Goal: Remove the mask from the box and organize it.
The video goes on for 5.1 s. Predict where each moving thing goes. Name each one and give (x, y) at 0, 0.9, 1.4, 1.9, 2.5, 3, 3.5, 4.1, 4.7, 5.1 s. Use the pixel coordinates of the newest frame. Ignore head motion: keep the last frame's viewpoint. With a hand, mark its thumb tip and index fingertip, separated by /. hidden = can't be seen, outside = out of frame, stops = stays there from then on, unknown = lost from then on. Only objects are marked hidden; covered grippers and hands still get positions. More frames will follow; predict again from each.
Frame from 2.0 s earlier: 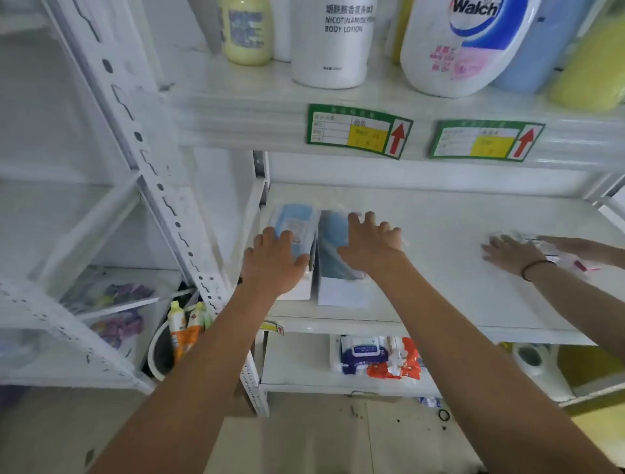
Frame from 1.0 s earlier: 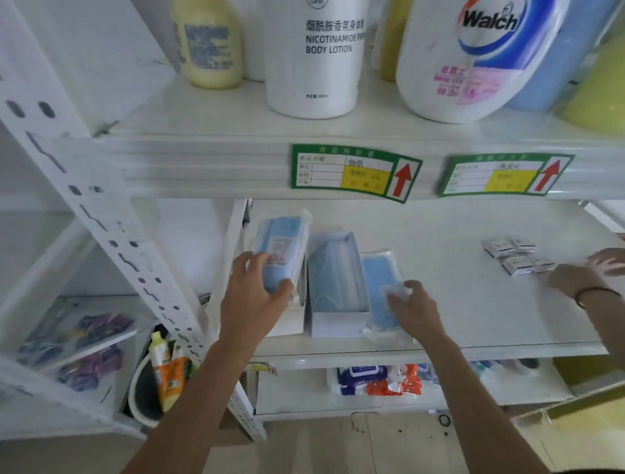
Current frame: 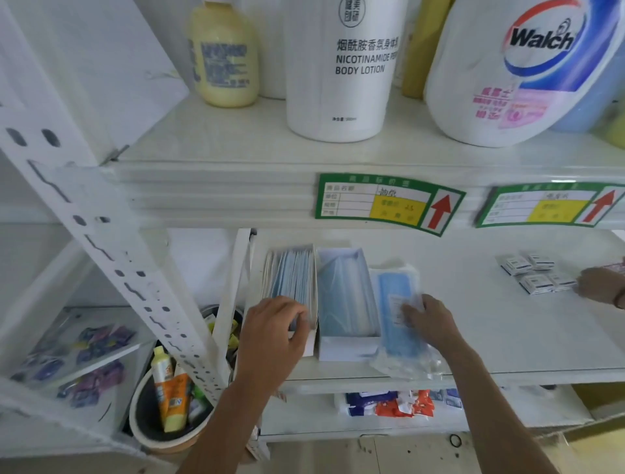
stack of wrapped blue masks: (345, 295) (345, 295) (348, 267) (352, 273) (356, 272) (344, 269) (342, 270) (342, 277) (297, 266) (237, 269)
left hand: (302, 315)/(304, 316) (341, 312)/(333, 309) (329, 318)/(327, 308) (323, 309)/(328, 295) (317, 308)/(328, 298) (329, 303)/(328, 296) (320, 305)/(322, 288) (319, 295)/(319, 283) (286, 295)/(281, 271) (263, 308)/(256, 281)
right hand: (407, 307)/(413, 307) (341, 316)/(340, 310) (338, 308)/(344, 303) (347, 306)/(343, 307) (343, 304)/(349, 315) (350, 300)/(355, 311) (346, 315)/(340, 306) (332, 305)/(334, 294) (308, 300)/(327, 269) (286, 302)/(286, 281)

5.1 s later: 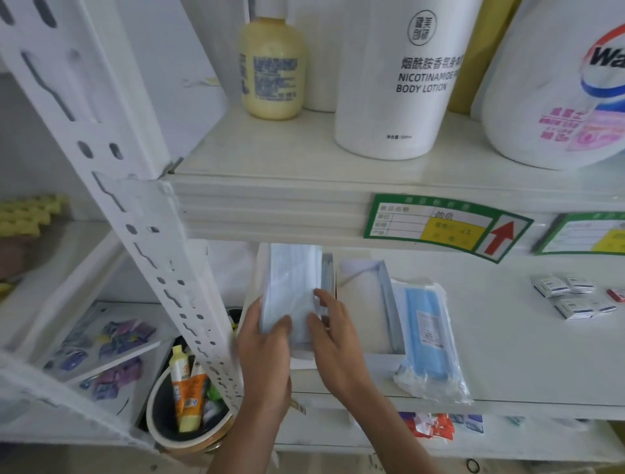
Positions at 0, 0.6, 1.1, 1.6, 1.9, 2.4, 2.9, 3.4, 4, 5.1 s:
stack of wrapped blue masks: (292, 291) (252, 285) (257, 287) (258, 288) (260, 289) (263, 293) (253, 292) (253, 294) (255, 294) (295, 278)
bunch of wrapped white masks: hidden hidden (290, 281) (290, 281) (291, 280) (307, 290) (286, 277) (280, 279) (330, 285) (378, 299)
left hand: (289, 318)/(284, 291) (256, 327)/(234, 299) (256, 330)/(238, 299) (255, 331)/(238, 301) (257, 331)/(241, 301) (258, 326)/(239, 296) (257, 331)/(236, 299) (258, 333)/(237, 301) (255, 336)/(232, 306) (304, 298)/(304, 254)
right hand: (312, 314)/(313, 292) (289, 309)/(295, 308) (289, 299)/(297, 301) (289, 302)/(290, 316) (291, 301)/(298, 320) (324, 285)/(328, 304) (284, 312)/(293, 321) (283, 314)/(292, 322) (355, 281)/(361, 297) (401, 303)/(401, 325)

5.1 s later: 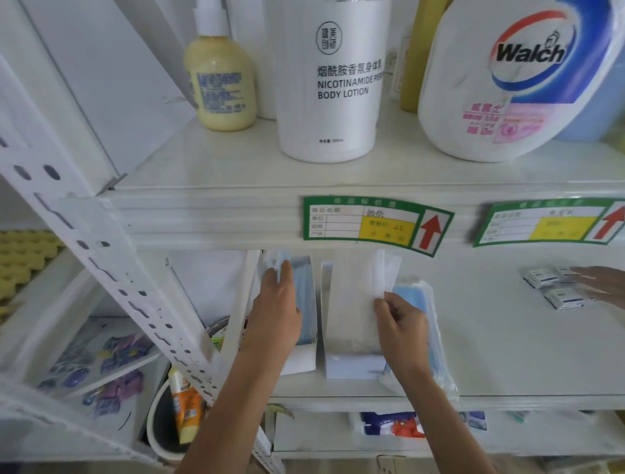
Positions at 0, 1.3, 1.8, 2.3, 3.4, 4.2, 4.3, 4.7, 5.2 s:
bunch of wrapped white masks: (355, 299) (356, 300) (359, 301) (336, 288) (334, 294) (317, 287) stops
left hand: (285, 303)/(283, 259) (293, 317)/(290, 287) (304, 323)/(311, 305) (339, 344)/(343, 334) (309, 331)/(316, 321) (275, 345)/(281, 334) (270, 351)/(277, 329) (276, 337)/(285, 335) (270, 340)/(275, 329)
right hand: (380, 302)/(380, 324) (379, 303)/(387, 326) (372, 298)/(385, 258) (345, 305)/(347, 270) (335, 315)/(332, 306) (298, 327)/(294, 312) (297, 326)/(295, 304) (287, 325)/(294, 326) (292, 317)/(295, 325)

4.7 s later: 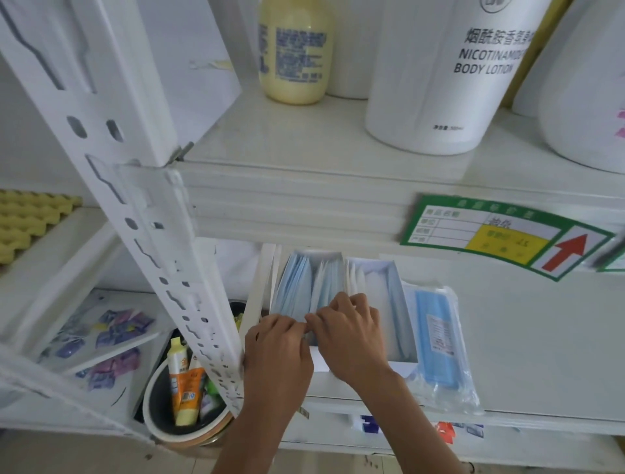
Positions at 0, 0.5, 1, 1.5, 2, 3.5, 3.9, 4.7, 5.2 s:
wrapped white mask: (318, 285) (315, 287) (304, 288) (321, 287) (374, 301) (375, 289) (369, 289) (378, 291) (378, 287)
left hand: (301, 334)/(308, 332) (293, 336)/(298, 325) (299, 321)/(301, 317) (303, 308)/(307, 307) (352, 322)/(354, 292) (372, 325)/(371, 298) (360, 341)/(363, 297) (377, 348)/(371, 303) (334, 325)/(338, 300)
right hand: (311, 321)/(316, 323) (317, 314)/(320, 322) (310, 309)/(305, 315) (359, 333)/(364, 330) (383, 303)/(368, 302) (378, 319)/(387, 304) (365, 324)/(376, 305) (387, 313)/(374, 291) (376, 320)/(370, 292)

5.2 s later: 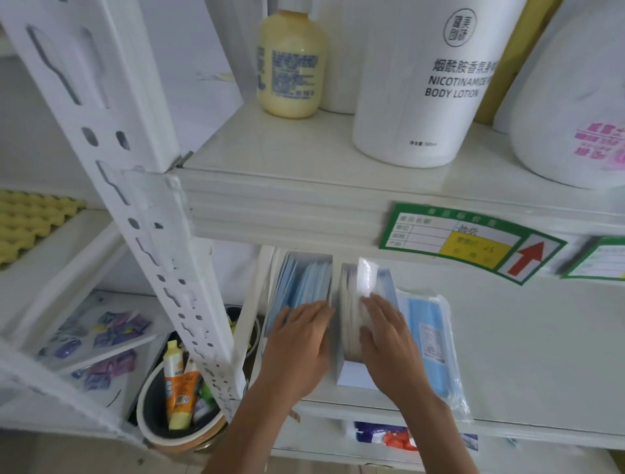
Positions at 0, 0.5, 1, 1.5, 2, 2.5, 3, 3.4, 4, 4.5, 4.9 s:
wrapped white mask: (365, 291) (367, 292) (367, 292) (367, 292) (367, 292) (398, 310) (375, 313) hidden hidden hidden hidden
wrapped white mask: hidden hidden (318, 285) (317, 294) (323, 294) (323, 306) (319, 305) (336, 304) (352, 290) (360, 292) hidden
left hand: (326, 329)/(331, 305) (298, 325)/(301, 319) (286, 331)/(296, 309) (290, 332)/(291, 310) (301, 313)/(313, 280) (306, 317)/(305, 289) (300, 322)/(298, 291) (320, 326)/(316, 291) (355, 334)/(358, 284) (368, 350)/(370, 305) (316, 338)/(319, 311)
right hand: (368, 325)/(363, 297) (313, 325)/(313, 316) (319, 320)/(312, 296) (319, 320)/(312, 307) (339, 293)/(345, 281) (402, 289)/(406, 296) (365, 294)/(371, 286) (355, 316)/(346, 309) (372, 328)/(365, 298) (378, 330)/(367, 323) (323, 324)/(309, 314)

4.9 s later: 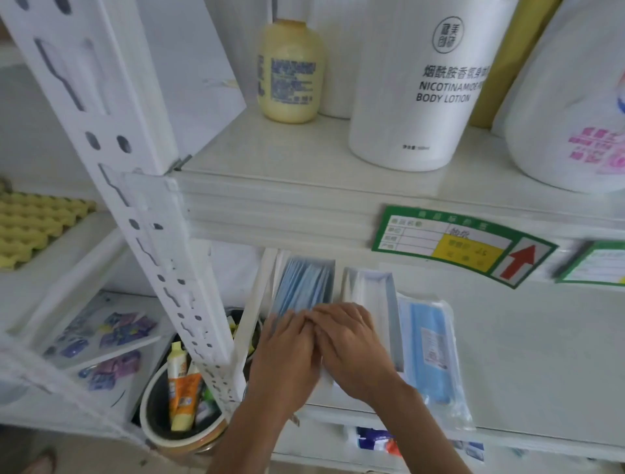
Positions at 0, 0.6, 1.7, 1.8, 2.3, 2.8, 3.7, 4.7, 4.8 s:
wrapped white mask: hidden hidden (324, 311) (324, 310) (333, 304) (413, 313) (366, 307) stops
left hand: (316, 341)/(320, 314) (281, 338)/(294, 316) (296, 339)/(294, 316) (295, 339)/(294, 316) (291, 336)/(298, 320) (374, 359)/(379, 345) (360, 353)/(359, 321) (364, 341)/(364, 329) (361, 339)/(364, 325)
right hand: (323, 327)/(309, 317) (299, 332)/(311, 301) (330, 324)/(336, 342) (332, 324)/(339, 339) (349, 310)/(349, 327) (433, 315)/(435, 330) (372, 312)/(373, 301) (372, 343)/(392, 310) (371, 345)/(386, 311)

